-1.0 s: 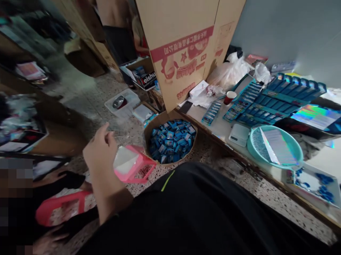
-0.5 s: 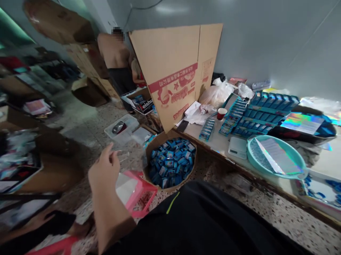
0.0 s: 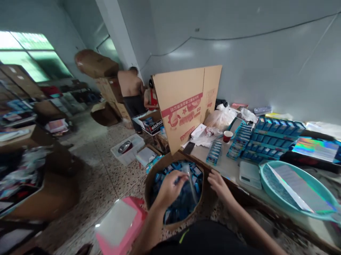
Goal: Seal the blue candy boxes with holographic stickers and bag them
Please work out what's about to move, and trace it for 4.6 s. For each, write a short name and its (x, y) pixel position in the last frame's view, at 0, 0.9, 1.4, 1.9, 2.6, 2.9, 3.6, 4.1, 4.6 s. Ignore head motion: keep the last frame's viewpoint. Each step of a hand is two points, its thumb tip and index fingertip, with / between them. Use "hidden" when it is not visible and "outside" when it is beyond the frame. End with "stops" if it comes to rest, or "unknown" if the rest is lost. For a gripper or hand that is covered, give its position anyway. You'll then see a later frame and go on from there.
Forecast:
clear plastic bag: (189, 181) (212, 171) (214, 163) (209, 185) (166, 203) (179, 201) (216, 225) (215, 201) (214, 194)
left hand: (184, 175)/(186, 176) (192, 157)/(188, 164) (212, 162)/(210, 163) (203, 168)/(204, 171) (145, 190)/(144, 200) (157, 193)/(155, 186) (201, 210)/(204, 206) (238, 221)/(243, 213) (232, 222)/(234, 214)
right hand: (206, 179)/(209, 170) (255, 168)/(248, 171) unknown

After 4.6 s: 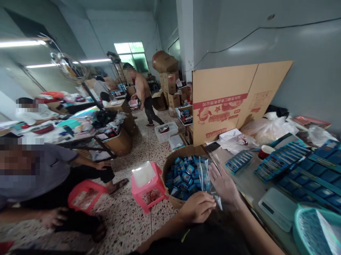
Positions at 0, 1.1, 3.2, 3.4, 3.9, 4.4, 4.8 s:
clear plastic bag: (208, 181) (164, 175) (177, 153) (178, 152) (178, 153) (178, 150) (187, 150)
left hand: (213, 210)/(218, 205) (162, 171)/(164, 168) (170, 149)/(174, 151) (172, 149)/(175, 151) (172, 150)/(175, 151) (172, 148)/(174, 150) (180, 147)/(182, 149)

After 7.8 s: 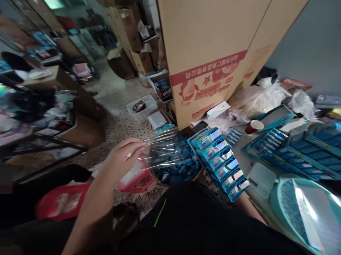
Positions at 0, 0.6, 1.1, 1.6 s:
clear plastic bag: (158, 150) (135, 170) (98, 163) (75, 142)
left hand: (142, 148)/(147, 145) (108, 163)/(120, 156) (35, 157)/(68, 144) (11, 98)/(49, 101)

